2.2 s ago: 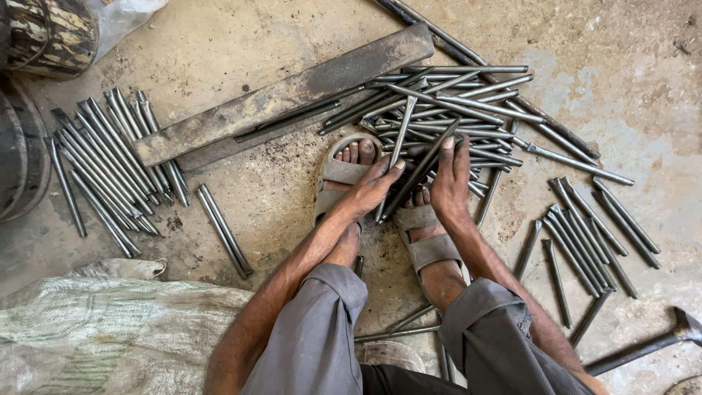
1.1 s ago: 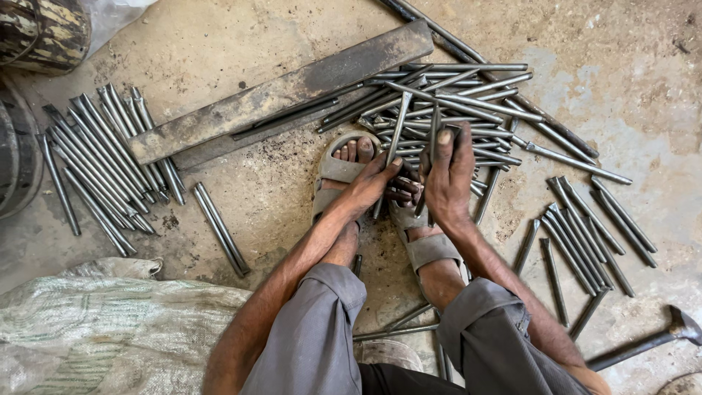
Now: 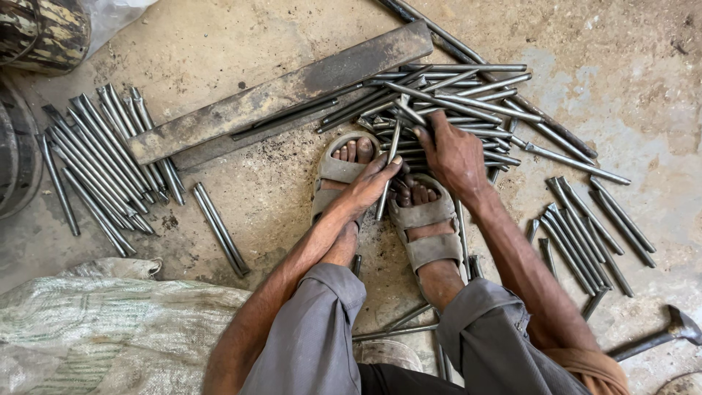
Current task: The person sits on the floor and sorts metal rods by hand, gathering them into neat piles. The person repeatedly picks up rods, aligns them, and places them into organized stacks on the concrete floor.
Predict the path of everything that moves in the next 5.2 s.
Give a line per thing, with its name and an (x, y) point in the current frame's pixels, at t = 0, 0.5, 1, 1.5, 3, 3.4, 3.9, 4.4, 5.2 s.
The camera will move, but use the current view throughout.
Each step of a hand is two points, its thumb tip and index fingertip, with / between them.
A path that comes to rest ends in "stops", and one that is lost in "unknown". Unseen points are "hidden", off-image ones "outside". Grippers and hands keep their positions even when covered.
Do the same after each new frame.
steel rod with flattened tip: (392, 155) (390, 155) (380, 147) (384, 149) (386, 150) (386, 152) (386, 152) (389, 151) (381, 148)
bunch of steel rods: (575, 246) (575, 246) (575, 246) (575, 246) (579, 237) (576, 240) (566, 244) (555, 234) (403, 175)
steel chisel rod: hidden hidden hidden hidden hidden hidden (584, 214) (572, 198) (416, 106)
left hand: (400, 162)/(407, 163) (394, 161)/(396, 155) (383, 150)/(396, 162) (388, 157)/(393, 151) (391, 158)/(401, 167) (392, 159)/(401, 159) (392, 159)/(396, 154) (398, 158)/(405, 164) (398, 175)/(391, 147)
right hand: (420, 128)/(434, 128) (417, 145)/(429, 120) (423, 144)/(431, 126) (456, 209)/(497, 190) (556, 233)/(618, 229) (550, 230)/(607, 230) (562, 237)/(575, 238) (548, 214)/(556, 217) (392, 148)/(403, 144)

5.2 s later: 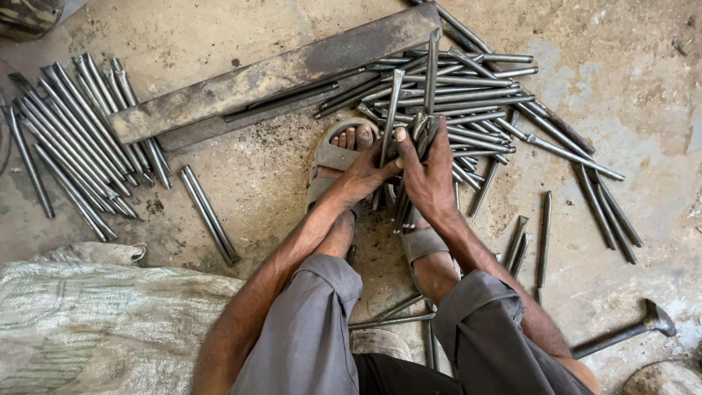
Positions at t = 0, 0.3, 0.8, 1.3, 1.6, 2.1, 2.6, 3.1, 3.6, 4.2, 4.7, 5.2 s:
steel rod with flattened tip: (387, 136) (397, 141) (406, 146) (402, 145) stops
bunch of steel rods: (415, 165) (433, 168) (431, 164) (415, 175) (412, 175) (413, 171) stops
steel chisel rod: (430, 93) (450, 94) (444, 111) (433, 122) (440, 123) (446, 118) (435, 111) (424, 108) (421, 110) (387, 128) stops
left hand: (406, 164)/(396, 135) (412, 185)/(406, 146) (416, 200)/(406, 149) (417, 191)/(410, 149) (418, 191)/(411, 150) (418, 184)/(408, 142) (418, 183)/(407, 139) (418, 182)/(405, 139) (419, 184)/(403, 141) (417, 183)/(406, 143) (414, 181)/(403, 144) (414, 177)/(406, 143)
right hand: (402, 136)/(413, 133) (419, 132)/(429, 132) (410, 148)/(434, 133) (431, 148)/(438, 134) (435, 144)/(436, 139) (441, 136)/(446, 126) (435, 125)/(440, 114) (427, 128)/(442, 113) (423, 130)/(434, 113) (434, 139)/(435, 137) (423, 156)/(420, 151) (418, 152)/(422, 145)

